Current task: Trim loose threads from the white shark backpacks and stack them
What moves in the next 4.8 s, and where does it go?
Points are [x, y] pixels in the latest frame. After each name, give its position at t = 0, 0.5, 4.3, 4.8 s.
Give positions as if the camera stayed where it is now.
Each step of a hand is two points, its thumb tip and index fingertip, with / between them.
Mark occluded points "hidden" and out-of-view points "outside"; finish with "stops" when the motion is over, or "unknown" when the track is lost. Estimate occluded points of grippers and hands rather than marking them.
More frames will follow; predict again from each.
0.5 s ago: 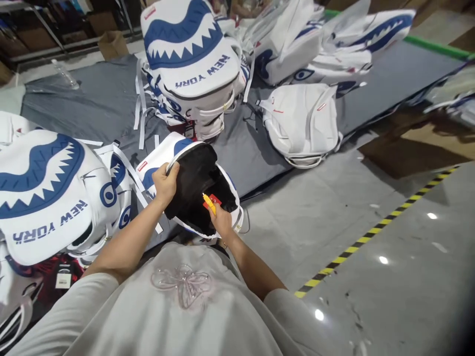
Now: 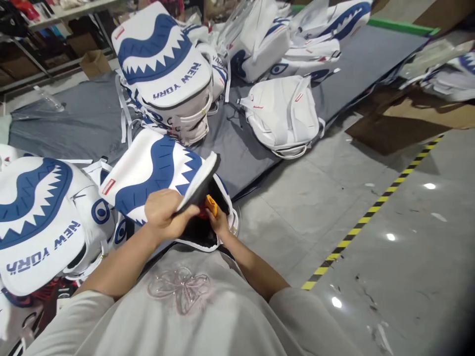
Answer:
white shark backpack: [171, 183] [168, 169] hidden [206, 33]
white shark backpack: [284, 116] [284, 116] [284, 116] [279, 124]
right hand: [204, 211]/[203, 206] [194, 210]/[193, 207] unknown

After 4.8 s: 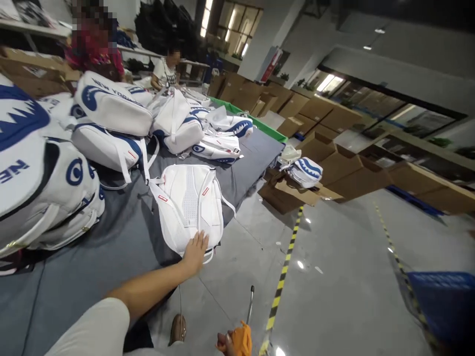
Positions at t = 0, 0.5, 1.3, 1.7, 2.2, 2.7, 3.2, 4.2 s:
orange air blow gun: hidden hidden [151, 339] outside outside [89, 324] [28, 353] outside
white shark backpack: [189, 210] [161, 224] [124, 280] [73, 318] [90, 296] [101, 296] [94, 301] [96, 291]
left hand: [202, 265]/[207, 236] [131, 288]/[135, 269] outside outside outside outside outside outside/[54, 339]

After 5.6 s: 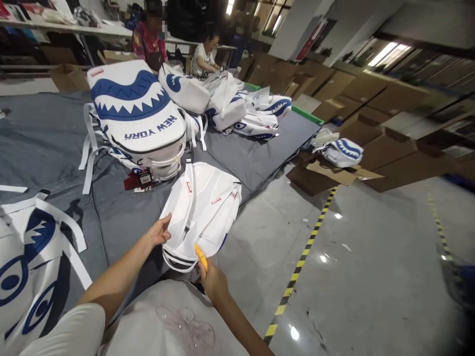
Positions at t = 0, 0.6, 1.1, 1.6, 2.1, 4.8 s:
orange air blow gun: [200, 255] [219, 252] [217, 250] [219, 262] [224, 273] hidden
white shark backpack: [202, 213] [203, 205] [205, 205] [205, 203] [205, 202] hidden
left hand: [173, 215]/[175, 219] [170, 209]/[179, 213] [174, 207]/[187, 212] [174, 206]/[182, 210] [171, 204]/[183, 206] unknown
right hand: [203, 264]/[204, 259] [216, 260]/[219, 264] [215, 259]/[220, 262] [217, 271]/[220, 274] [224, 281]/[225, 287] unknown

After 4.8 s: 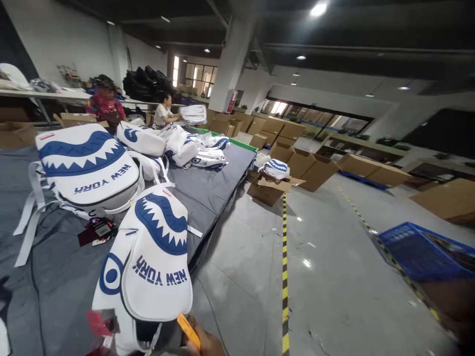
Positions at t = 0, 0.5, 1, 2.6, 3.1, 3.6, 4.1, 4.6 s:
orange air blow gun: hidden hidden [198, 317] [198, 338] [197, 331] [195, 323] [199, 281] [159, 286]
white shark backpack: hidden [141, 268] [148, 263] [161, 267] [155, 264] [151, 253] [159, 242] [163, 239]

